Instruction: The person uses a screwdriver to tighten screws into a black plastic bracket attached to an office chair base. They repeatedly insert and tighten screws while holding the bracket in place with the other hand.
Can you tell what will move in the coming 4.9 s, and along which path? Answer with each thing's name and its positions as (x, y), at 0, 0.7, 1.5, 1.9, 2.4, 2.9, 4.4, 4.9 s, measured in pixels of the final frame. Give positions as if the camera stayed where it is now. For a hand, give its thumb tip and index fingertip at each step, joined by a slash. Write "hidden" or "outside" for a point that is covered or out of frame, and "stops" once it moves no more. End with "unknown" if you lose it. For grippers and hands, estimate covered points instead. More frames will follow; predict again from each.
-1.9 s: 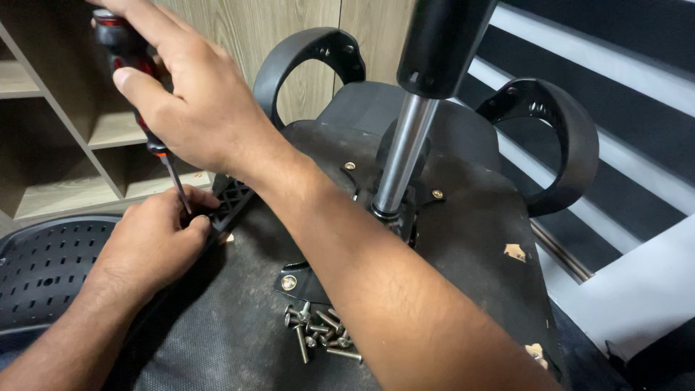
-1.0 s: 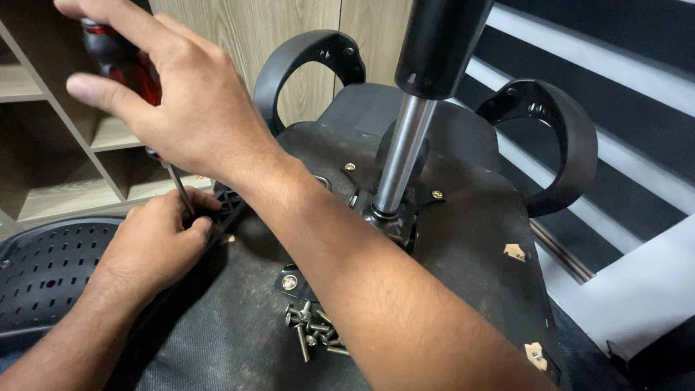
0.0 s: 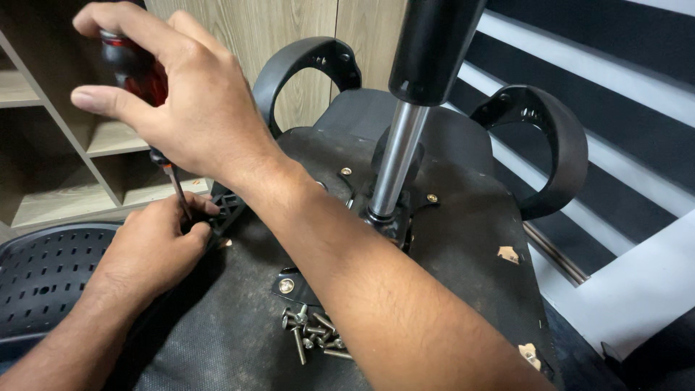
red and black screwdriver: (149, 122) (149, 119) (165, 123) (155, 124) (154, 124) (156, 123) (153, 125) (149, 123)
left hand: (201, 229)/(208, 212) (205, 221)/(209, 215) (223, 232)/(212, 216) (227, 233)/(216, 216) (226, 250)/(214, 215) (223, 249)/(213, 216) (204, 215)/(199, 211) (205, 216)/(201, 211)
right hand: (95, 101)/(94, 30) (101, 83)/(97, 25) (128, 70)/(98, 2) (116, 87)/(91, 13) (115, 101)/(94, 28) (104, 95)/(104, 21) (108, 100)/(104, 27) (126, 83)/(103, 12)

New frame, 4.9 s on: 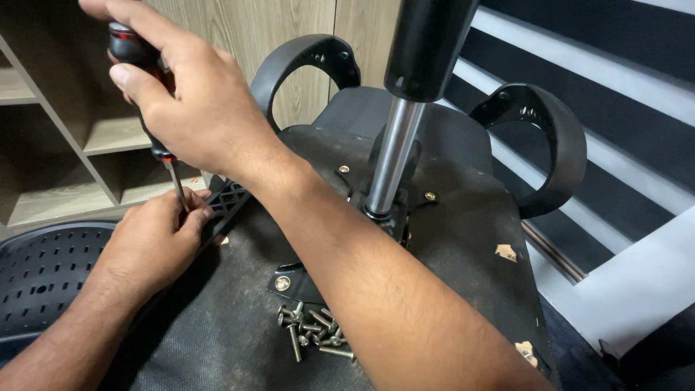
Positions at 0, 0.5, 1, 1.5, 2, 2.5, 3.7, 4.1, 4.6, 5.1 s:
red and black screwdriver: (150, 119) (145, 120) (151, 121) (151, 118) (163, 119) (163, 119) (161, 122) (165, 121) (168, 120) (161, 121)
right hand: (128, 79)/(105, 8) (121, 85)/(106, 13) (126, 83)/(102, 13) (112, 66)/(114, 12) (116, 75)/(121, 15) (120, 96)/(118, 21) (107, 91)/(114, 21) (109, 86)/(115, 16) (120, 88)/(122, 15) (127, 87)/(113, 15)

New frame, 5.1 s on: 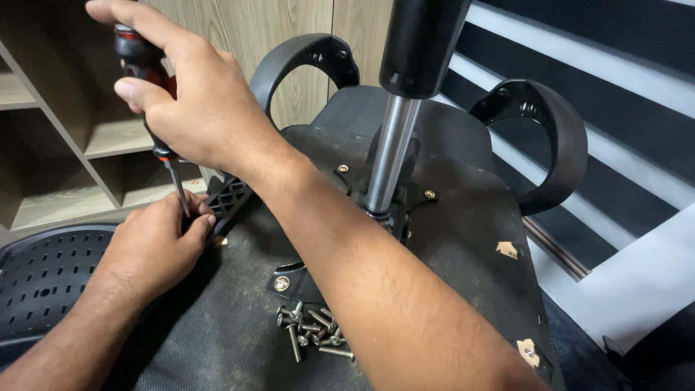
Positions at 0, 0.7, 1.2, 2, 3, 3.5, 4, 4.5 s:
right hand: (120, 89)/(105, 17) (114, 93)/(118, 16) (106, 101)/(104, 13) (113, 90)/(101, 13) (104, 93)/(100, 24) (133, 88)/(116, 12) (133, 100)/(104, 18) (105, 101)/(97, 14)

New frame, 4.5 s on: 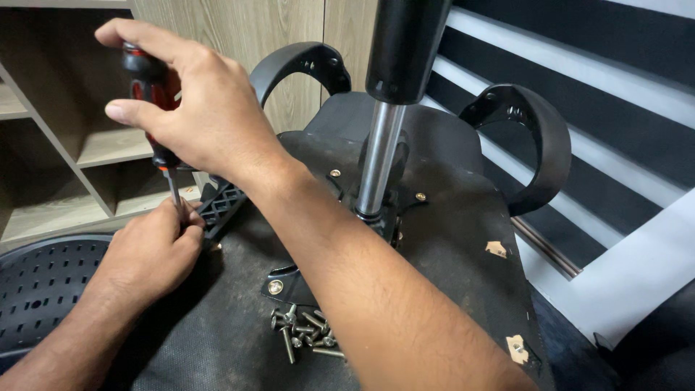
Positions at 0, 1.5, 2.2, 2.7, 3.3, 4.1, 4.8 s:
red and black screwdriver: (156, 133) (156, 131) (379, 230) outside hidden hidden hidden
black-handled screwdriver: hidden hidden hidden hidden outside outside (463, 265)
left hand: (196, 223)/(187, 217) (198, 229)/(190, 219) (200, 236)/(178, 229) (206, 240)/(185, 227) (211, 242)/(183, 229) (175, 229)/(187, 227) (213, 264)/(175, 244)
right hand: (104, 110)/(98, 27) (111, 113)/(111, 41) (397, 147)/(418, 97) outside outside outside (462, 209)/(436, 181)

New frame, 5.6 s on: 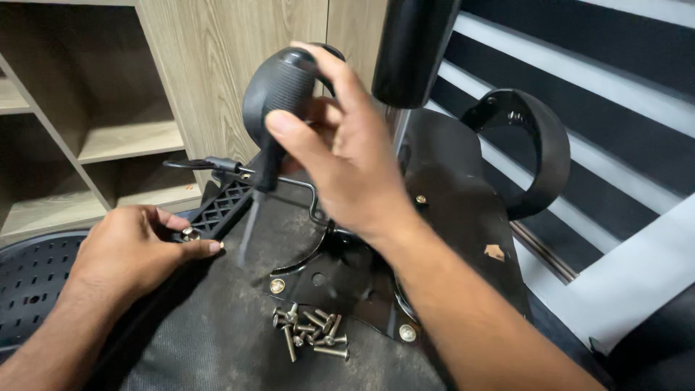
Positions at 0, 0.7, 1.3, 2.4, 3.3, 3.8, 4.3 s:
black-handled screwdriver: (271, 154) (158, 115) (152, 114) (163, 119) (146, 121) (155, 118) (146, 118)
left hand: (213, 255)/(172, 241) (197, 226)/(199, 215) (197, 226)/(204, 212) (201, 217)/(193, 206) (207, 225)/(197, 198) stops
right hand: (276, 124)/(295, 51) (108, 90)/(137, 8) (112, 92)/(105, 3) (129, 95)/(124, 0) (128, 85)/outside (144, 89)/outside (116, 93)/outside

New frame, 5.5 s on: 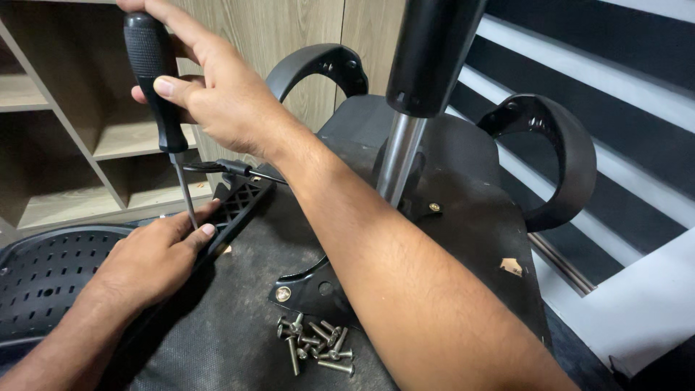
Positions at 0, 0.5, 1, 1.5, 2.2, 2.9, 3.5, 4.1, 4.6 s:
black-handled screwdriver: (168, 123) (165, 123) (160, 126) (161, 124) (153, 122) (145, 121) (160, 121) (174, 123) (162, 126)
left hand: (209, 230)/(213, 204) (205, 230)/(210, 206) (211, 232)/(216, 203) (206, 234)/(210, 201) (202, 237)/(206, 202) (204, 234)/(206, 201) (206, 229)/(202, 212) (200, 230)/(200, 217) (201, 234)/(198, 220)
right hand: (160, 85)/(132, 1) (141, 87)/(118, 4) (120, 96)/(117, 0) (110, 108)/(119, 5) (121, 121)/(122, 7) (112, 126)/outside (150, 106)/outside (138, 113)/(133, 6) (121, 98)/(117, 10)

